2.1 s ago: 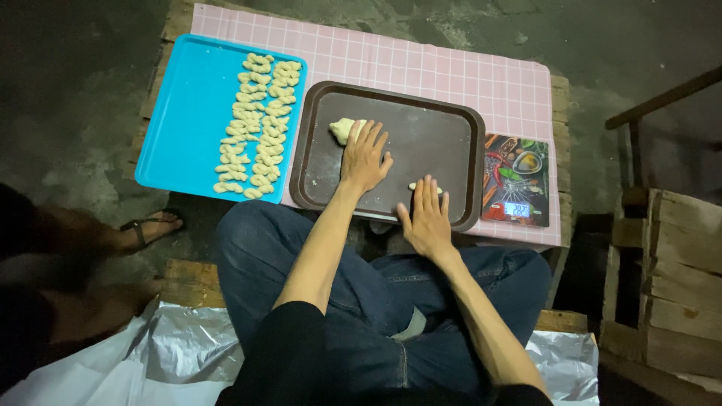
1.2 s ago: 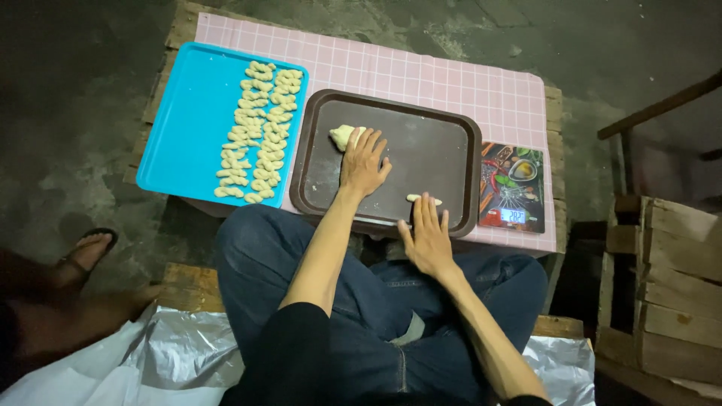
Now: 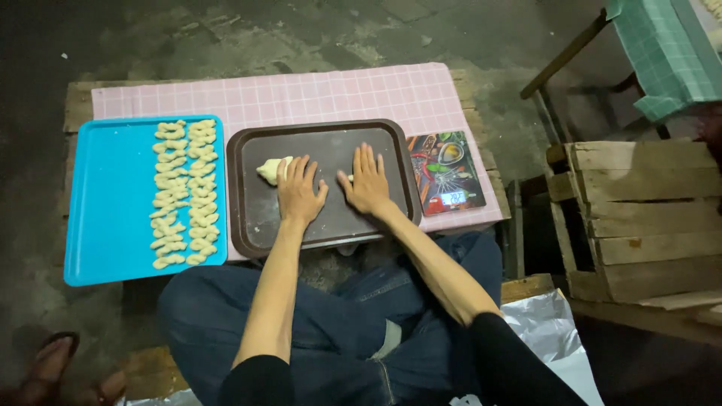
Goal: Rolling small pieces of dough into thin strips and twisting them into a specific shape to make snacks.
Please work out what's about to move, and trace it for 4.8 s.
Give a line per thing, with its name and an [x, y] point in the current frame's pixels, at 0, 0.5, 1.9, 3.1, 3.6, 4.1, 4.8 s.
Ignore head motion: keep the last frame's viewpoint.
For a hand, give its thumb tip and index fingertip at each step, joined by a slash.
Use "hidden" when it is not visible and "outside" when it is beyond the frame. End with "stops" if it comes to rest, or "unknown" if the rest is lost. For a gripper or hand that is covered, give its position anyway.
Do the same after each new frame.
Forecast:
small strip of dough: [364, 176] [366, 191] [369, 193] [366, 170] [367, 213] [367, 168] [367, 207]
right hand: [339, 173]/[358, 151] [340, 205]/[355, 176] [342, 209]/[359, 181] [335, 153]/[356, 130] [342, 246]/[354, 213] [339, 151]/[360, 128] [340, 232]/[351, 204]

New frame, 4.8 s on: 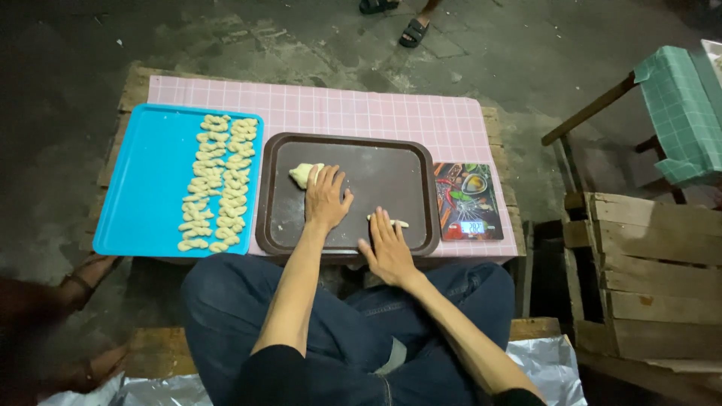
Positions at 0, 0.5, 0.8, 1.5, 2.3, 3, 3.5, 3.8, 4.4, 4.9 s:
small strip of dough: [388, 221] [392, 193] [390, 224] [390, 191] [391, 204] [388, 214] [384, 192] [387, 190] [392, 218] [394, 178]
right hand: [360, 243]/[373, 217] [363, 181]/[383, 158] [361, 252]/[374, 223] [360, 178]/[380, 158] [362, 206]/[379, 184] [357, 235]/[376, 208] [353, 187]/[370, 160] [356, 181]/[372, 156] [374, 251]/[386, 220] [366, 169]/[387, 146]

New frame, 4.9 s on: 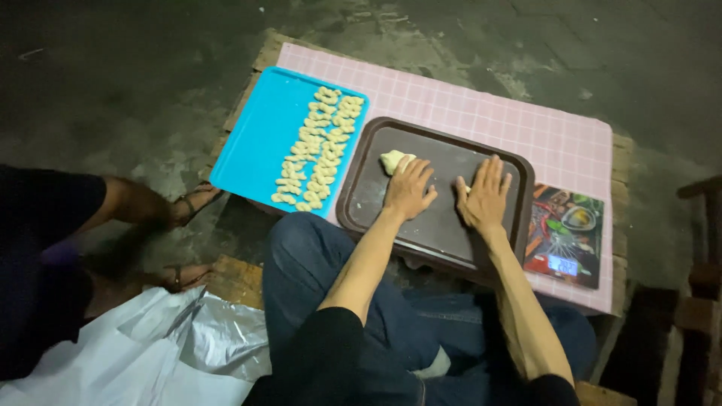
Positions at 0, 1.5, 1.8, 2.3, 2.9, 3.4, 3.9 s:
small strip of dough: [484, 195] [468, 218] [469, 218] [472, 197] [466, 229] [476, 200] [469, 243]
right hand: [458, 178]/[486, 161] [433, 231]/[451, 209] [435, 229]/[453, 209] [437, 183]/[459, 162] [447, 247]/[467, 227] [458, 177]/[488, 162] [444, 261]/[469, 243]

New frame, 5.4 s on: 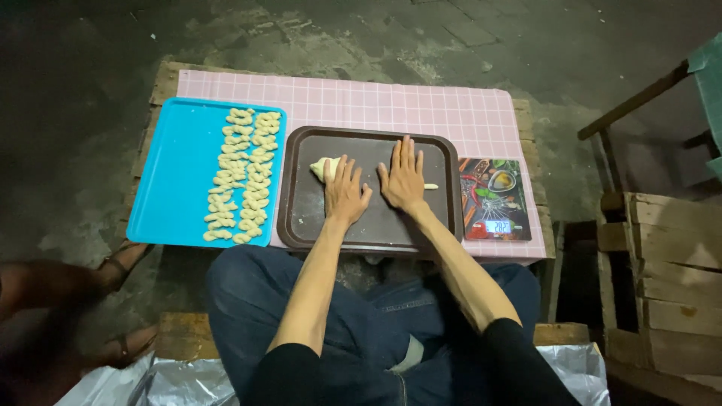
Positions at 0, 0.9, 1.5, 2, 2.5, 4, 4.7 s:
small strip of dough: [413, 186] [413, 189] [412, 226] [413, 190] [409, 227] [415, 215] [395, 170]
left hand: [366, 185]/[359, 169] [363, 183]/[357, 168] [364, 184]/[358, 169] [366, 186]/[359, 168] [364, 186]/[356, 169] [396, 215]/[409, 196] [375, 160]/[385, 157]
right hand: [379, 165]/[398, 143] [379, 175]/[398, 152] [380, 248]/[391, 221] [378, 170]/[398, 146] [399, 255]/[416, 229] [425, 229]/[428, 221] [421, 177]/[413, 169]

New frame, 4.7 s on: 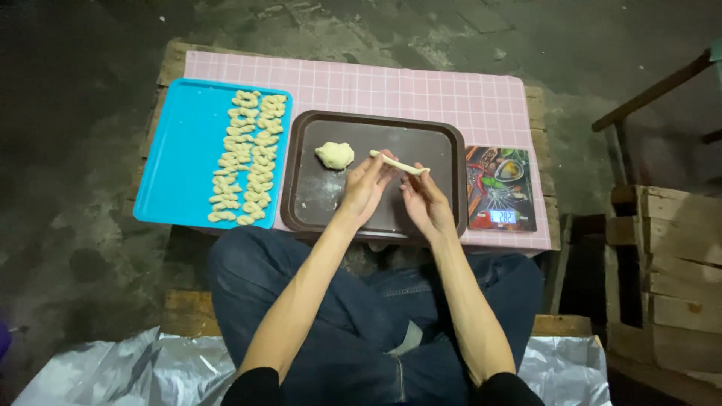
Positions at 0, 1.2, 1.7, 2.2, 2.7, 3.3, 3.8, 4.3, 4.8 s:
small strip of dough: [399, 166] [397, 191] [400, 192] [402, 189] [403, 189] [406, 188] [399, 186] [403, 190] [408, 184]
left hand: [379, 155]/[389, 151] [392, 174]/[403, 178] [399, 190]/[396, 176] [406, 190]/[403, 183] [398, 189]/[401, 190] [398, 200]/[402, 187] [394, 177]/[397, 180] [387, 190]/[394, 188] [399, 185]/[395, 193]
right hand: [426, 173]/[417, 165] [403, 184]/[397, 181] [409, 185]/[404, 182] [411, 184]/[404, 177] [412, 189]/[413, 179] [421, 189]/[418, 180] [411, 192]/[411, 186] [412, 192]/[413, 186] [419, 188]/[422, 182]

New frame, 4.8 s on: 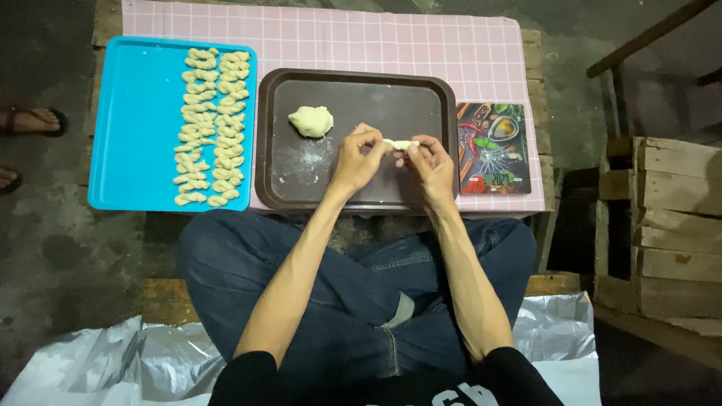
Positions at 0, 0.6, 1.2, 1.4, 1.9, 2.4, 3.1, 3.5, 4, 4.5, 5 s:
left hand: [389, 146]/[385, 155] [379, 142]/[376, 139] [390, 159]/[397, 143] [397, 145]/[396, 143] [389, 139]/[390, 135] [396, 156]/[397, 139] [387, 137]/[385, 133] [388, 134]/[390, 135] [397, 153]/[400, 140] [387, 139]/[394, 147] [390, 144]/[401, 146]
right hand: [412, 148]/[415, 140] [400, 154]/[405, 145] [424, 145]/[428, 137] [425, 145]/[428, 137] [416, 147]/[421, 138] [420, 145]/[425, 136] [413, 148]/[416, 139] [416, 147]/[413, 143] [414, 152]/[419, 140] [405, 157]/[406, 150] [404, 154]/[398, 149]

